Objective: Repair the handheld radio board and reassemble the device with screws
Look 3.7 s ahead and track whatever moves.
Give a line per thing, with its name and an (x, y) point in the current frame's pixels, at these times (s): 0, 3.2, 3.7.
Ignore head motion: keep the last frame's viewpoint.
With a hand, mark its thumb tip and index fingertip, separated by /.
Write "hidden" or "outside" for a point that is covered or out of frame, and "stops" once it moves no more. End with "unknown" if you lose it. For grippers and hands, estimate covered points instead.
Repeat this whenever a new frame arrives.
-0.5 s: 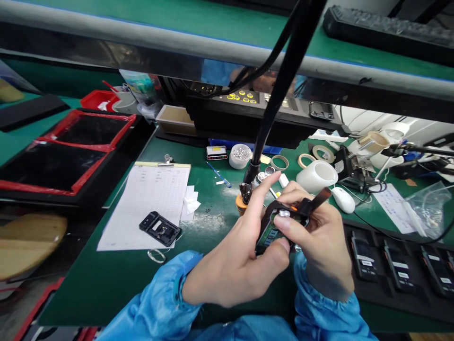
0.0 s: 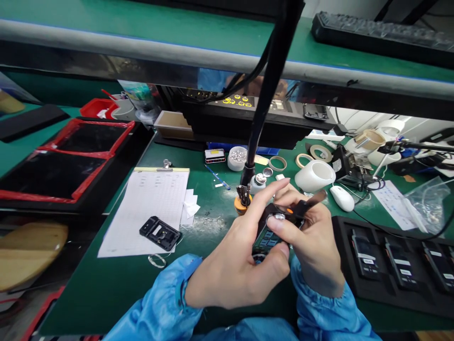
black handheld radio with exposed circuit board: (273, 234) (261, 272) (262, 265)
metal tweezers: (309, 204) (313, 284) (296, 279)
left hand: (292, 244)/(287, 180) (263, 190)/(290, 196) (263, 190)/(288, 203)
right hand: (262, 214)/(273, 218) (292, 233)/(272, 207) (286, 224)/(264, 207)

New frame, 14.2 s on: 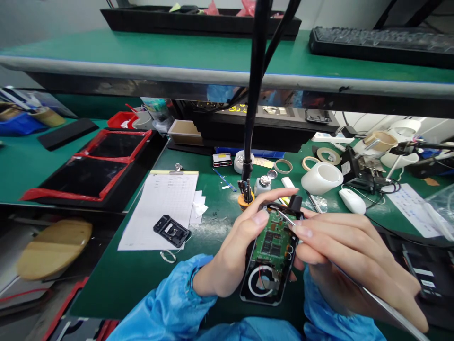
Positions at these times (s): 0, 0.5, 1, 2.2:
black handheld radio with exposed circuit board: (270, 254) (269, 246) (255, 238) (271, 233)
metal tweezers: hidden hidden (357, 259) (349, 249)
left hand: (266, 204)/(293, 192) (258, 197)/(288, 176) (229, 204)/(259, 160) (219, 257)/(270, 183)

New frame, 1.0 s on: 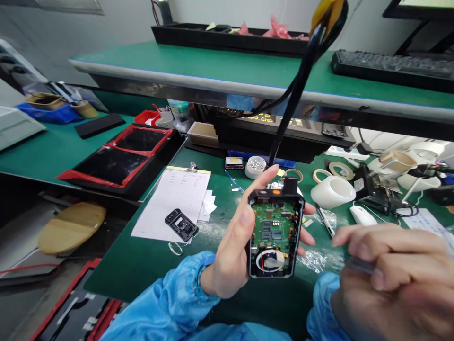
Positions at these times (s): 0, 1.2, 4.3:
black handheld radio with exposed circuit board: (275, 233) (288, 232) (290, 261)
metal tweezers: (369, 268) (362, 256) (354, 266)
left hand: (256, 200)/(281, 166) (248, 241)/(292, 186) unknown
right hand: outside/(362, 293) (270, 240)/(313, 266) (258, 249)/(301, 267)

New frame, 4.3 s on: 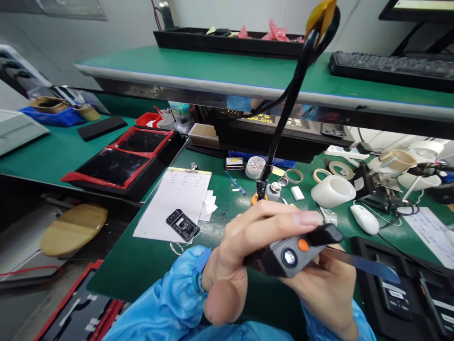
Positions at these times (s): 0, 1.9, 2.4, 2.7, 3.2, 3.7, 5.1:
black handheld radio with exposed circuit board: (289, 255) (275, 231) (280, 238) (277, 228) (243, 221) (277, 228) (288, 221)
metal tweezers: (351, 260) (328, 286) (325, 292) (323, 279) (338, 248) (376, 222) (371, 279)
right hand: (258, 246)/(301, 263) (255, 236)/(297, 273) (257, 239)/(295, 276) (256, 233)/(294, 269) (284, 232)/(301, 250) (318, 218)/(339, 244) (377, 284)/(356, 265)

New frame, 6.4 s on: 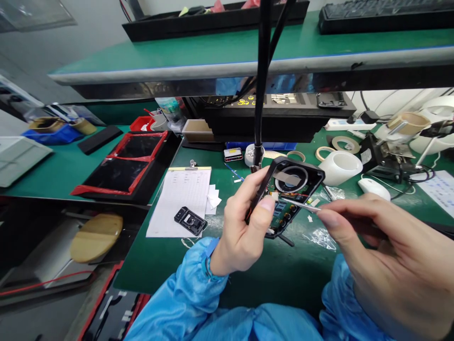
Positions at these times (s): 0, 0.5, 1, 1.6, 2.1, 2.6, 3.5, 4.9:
right hand: (319, 203)/(321, 213) (310, 205)/(317, 216) (311, 205)/(311, 216) (320, 213)/(316, 219) (310, 216)/(312, 217) (308, 211)/(314, 216) (309, 207)/(308, 215) (312, 211)/(310, 216)

